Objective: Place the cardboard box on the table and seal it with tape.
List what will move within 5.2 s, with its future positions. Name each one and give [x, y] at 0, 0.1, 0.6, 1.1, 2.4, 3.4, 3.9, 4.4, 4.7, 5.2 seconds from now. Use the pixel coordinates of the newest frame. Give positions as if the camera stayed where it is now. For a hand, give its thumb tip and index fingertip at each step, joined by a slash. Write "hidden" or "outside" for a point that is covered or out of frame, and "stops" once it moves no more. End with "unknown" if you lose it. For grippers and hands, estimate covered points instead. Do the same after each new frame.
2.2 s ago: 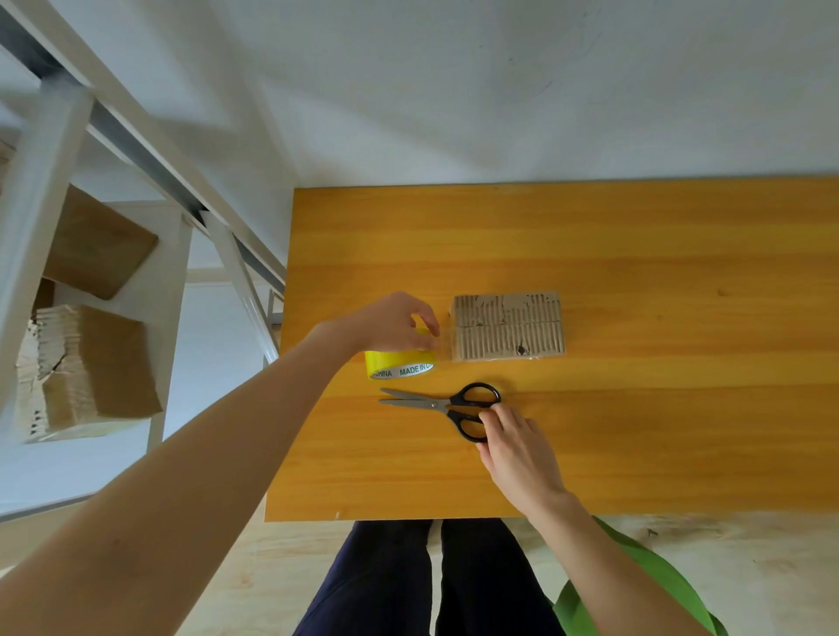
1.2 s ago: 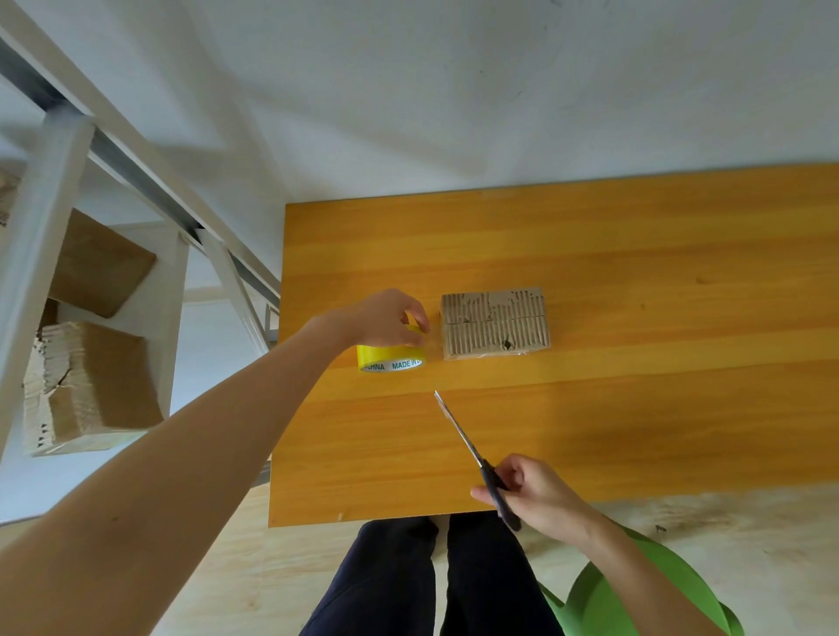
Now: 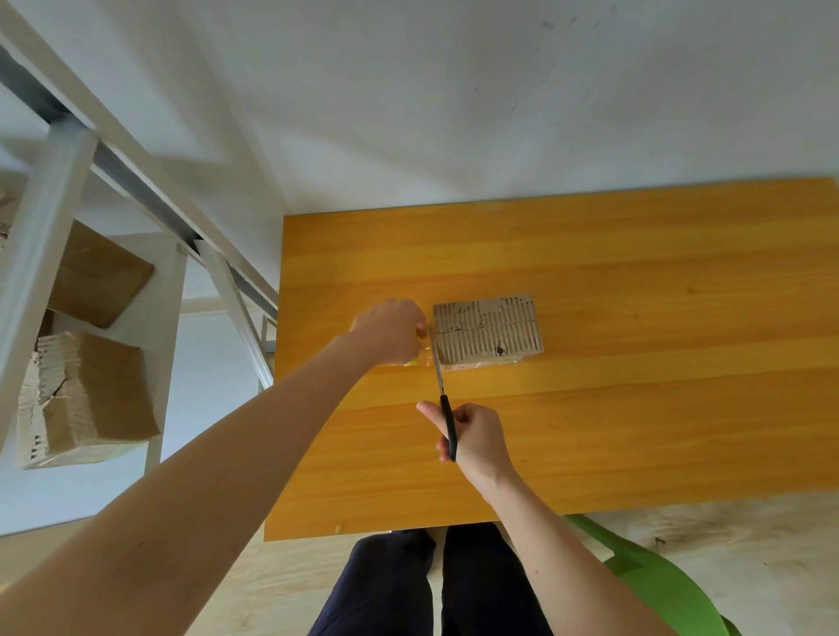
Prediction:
yellow tape roll: [391, 346] [384, 336] [374, 319] [368, 331] [379, 340] [403, 348] [405, 324] [377, 343] [392, 337] [399, 335]
black-handled scissors: [443, 393] [442, 393] [443, 383] [449, 393] [441, 428] [433, 423] stops
left hand: [417, 340]/[425, 328] [409, 334]/[422, 323] [403, 324]/[415, 320] [396, 330]/[405, 324] [391, 301]/[405, 304] [418, 311]/[445, 305] [446, 314]/[398, 326] [426, 324]/[371, 334] [431, 306]/[430, 301] [438, 303]/[428, 298]
right hand: [418, 403]/[443, 429] [417, 401]/[444, 429] [421, 390]/[449, 423] [425, 401]/[457, 427] [450, 434]/[464, 422] [439, 307]/[438, 303] [493, 298]/[490, 298] [515, 303]/[517, 301] [522, 292]/[524, 297] [526, 295]/[525, 297]

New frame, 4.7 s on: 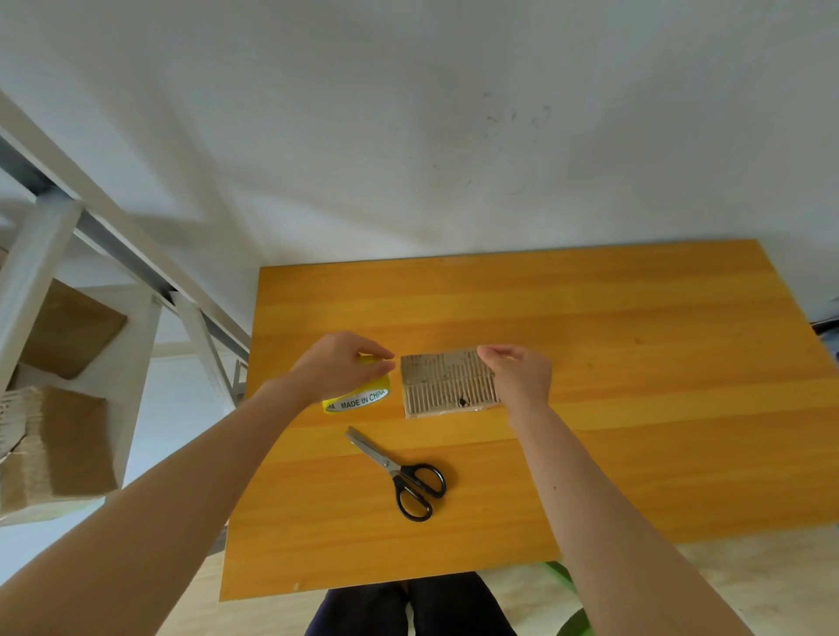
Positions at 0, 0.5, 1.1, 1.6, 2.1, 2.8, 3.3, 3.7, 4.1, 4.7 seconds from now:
yellow tape roll: [355, 388] [365, 383] [371, 384] [373, 384] [374, 380] [374, 380] [376, 378] [377, 364] stops
left hand: [393, 359]/[394, 353] [401, 355]/[393, 348] [411, 355]/[400, 348] [417, 354]/[399, 356] [415, 351]/[398, 354] [413, 351]/[399, 353] [405, 339]/[385, 366] [407, 357]/[410, 336] [464, 414]/[434, 367] [462, 407]/[431, 355]
right hand: [478, 345]/[480, 350] [483, 347]/[483, 349] [494, 350]/[493, 349] [493, 348]/[492, 348] [470, 348]/[496, 316] [410, 395]/[429, 346] [381, 397]/[419, 345] [377, 410]/[404, 344] [416, 416]/[418, 364] [442, 408]/[439, 351]

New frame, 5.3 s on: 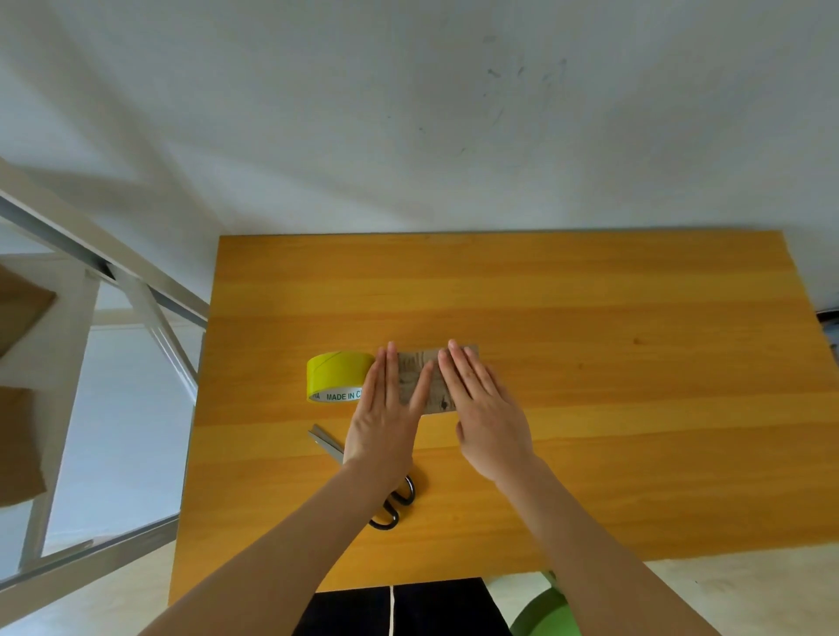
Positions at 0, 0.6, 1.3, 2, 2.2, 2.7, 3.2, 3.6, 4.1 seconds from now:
yellow tape roll: [341, 376] [335, 373] [368, 324] [347, 314] [343, 318] [345, 336] [366, 359] [370, 358] [421, 349]
small cardboard box: [430, 380] [421, 381] [379, 366] [431, 367] [433, 367] [434, 367] [424, 389] [438, 390] [426, 385]
left hand: [402, 413]/[421, 350] [326, 400]/[328, 332] [335, 331]/[354, 301] [315, 322]/[333, 276] [310, 322]/[327, 278] [316, 342]/[335, 298] [334, 364]/[357, 320] [346, 346]/[368, 301] [380, 353]/[407, 297]
right hand: [458, 407]/[450, 346] [383, 413]/[391, 323] [364, 390]/[392, 320] [427, 405]/[459, 340] [430, 408]/[463, 340] [434, 409]/[463, 341] [399, 439]/[432, 306] [397, 397]/[426, 311] [427, 411]/[446, 346]

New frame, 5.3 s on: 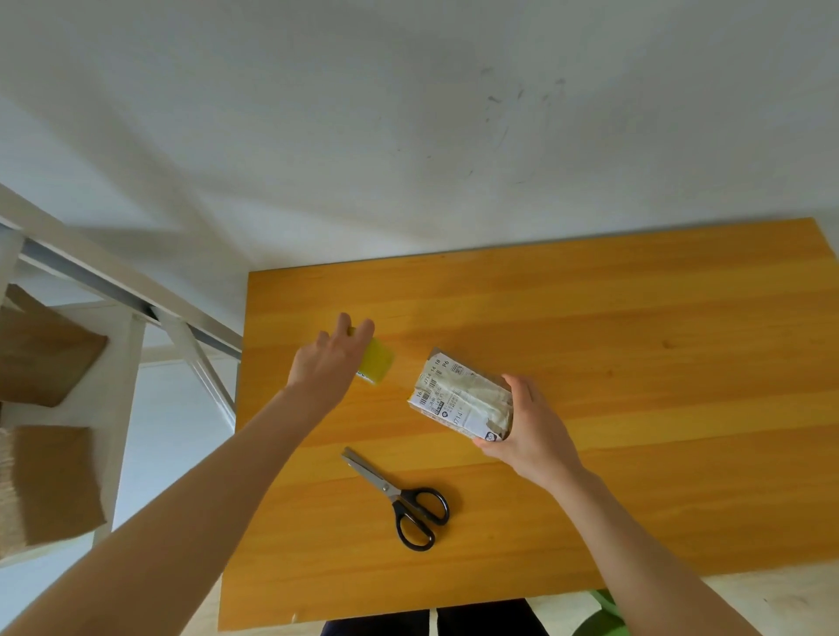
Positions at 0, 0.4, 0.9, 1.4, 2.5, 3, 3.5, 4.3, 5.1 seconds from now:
yellow tape roll: [367, 358] [376, 367] [375, 370] [360, 357] [378, 342] [373, 359] [393, 372] [424, 383] [408, 384]
small cardboard box: [460, 397] [459, 396] [458, 393] [436, 398] [430, 409] [431, 406] [426, 408] [420, 412] [437, 413]
left hand: [341, 363]/[360, 324] [343, 375]/[366, 335] [342, 373]/[363, 337] [340, 355]/[354, 292] [352, 345]/[374, 313] [341, 365]/[363, 337] [362, 365]/[386, 335] [388, 383]/[407, 352] [388, 375]/[439, 331]
right hand: [473, 436]/[505, 369] [470, 439]/[505, 368] [398, 400]/[426, 331] [394, 390]/[416, 345] [427, 437]/[460, 366] [430, 441]/[461, 369] [400, 434]/[451, 346] [420, 431]/[452, 361] [435, 446]/[462, 391]

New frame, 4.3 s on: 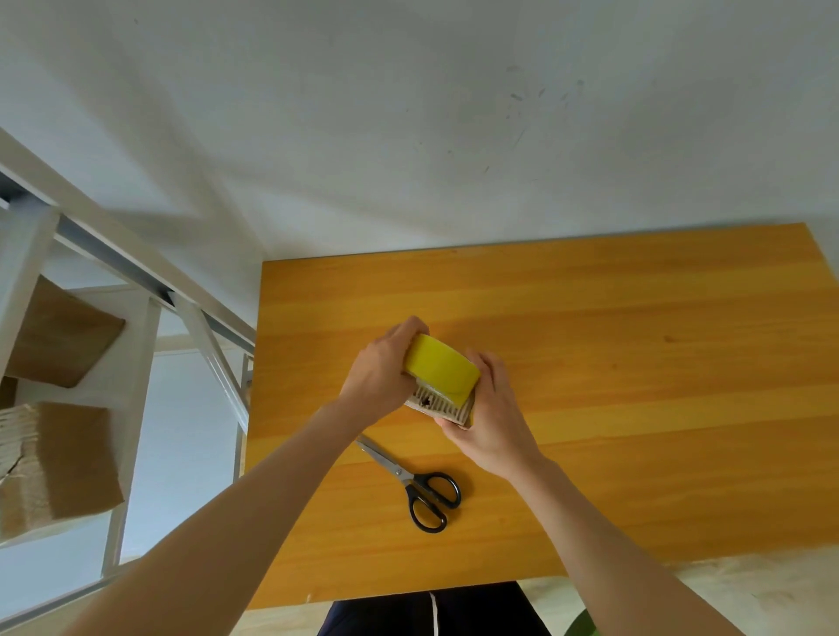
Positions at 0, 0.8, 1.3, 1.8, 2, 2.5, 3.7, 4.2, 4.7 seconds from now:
yellow tape roll: [442, 368] [426, 369] [430, 373] [432, 372] [426, 362] [419, 374] [414, 363] [404, 365] [396, 363]
black-handled scissors: [410, 480] [410, 480] [413, 481] [438, 482] [471, 475] [486, 446] [472, 437] [472, 427] [491, 422]
left hand: [407, 368]/[426, 338] [407, 360]/[458, 318] [441, 399]/[463, 329] [451, 381]/[470, 344] [443, 374]/[450, 357] [454, 376]/[456, 365] [457, 361]/[445, 361] [449, 364]/[436, 363] [433, 370]/[434, 366]
right hand: [436, 415]/[468, 349] [452, 430]/[478, 377] [425, 496]/[429, 476] [436, 508]/[457, 491] [441, 508]/[472, 502] [472, 449]/[465, 480] [470, 434]/[450, 474] [457, 432]/[458, 465] [474, 424]/[479, 465]

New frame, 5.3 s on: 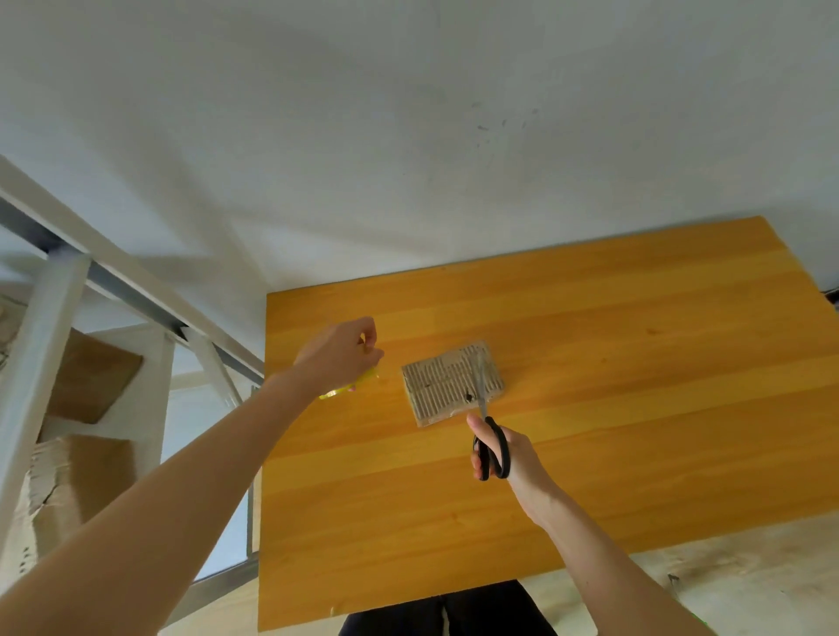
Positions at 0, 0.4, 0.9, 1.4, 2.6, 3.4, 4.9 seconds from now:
yellow tape roll: [345, 376] [321, 405] [327, 417] stops
black-handled scissors: [484, 414] [480, 414] [478, 411] [467, 406] [545, 392] [514, 406] hidden
small cardboard box: [451, 384] [451, 384] [451, 384] [447, 378] [452, 381] [457, 381] [408, 362]
left hand: [382, 346]/[368, 349] [353, 400]/[359, 379] [372, 401]/[358, 383] [440, 403]/[407, 353] [484, 398]/[486, 349] [471, 388]/[452, 347] [382, 368]/[365, 366]
right hand: [467, 416]/[476, 458] [463, 419]/[473, 452] [461, 419]/[470, 444] [459, 396]/[450, 449] [538, 404]/[565, 417] [507, 421]/[533, 421] [420, 404]/[459, 342]

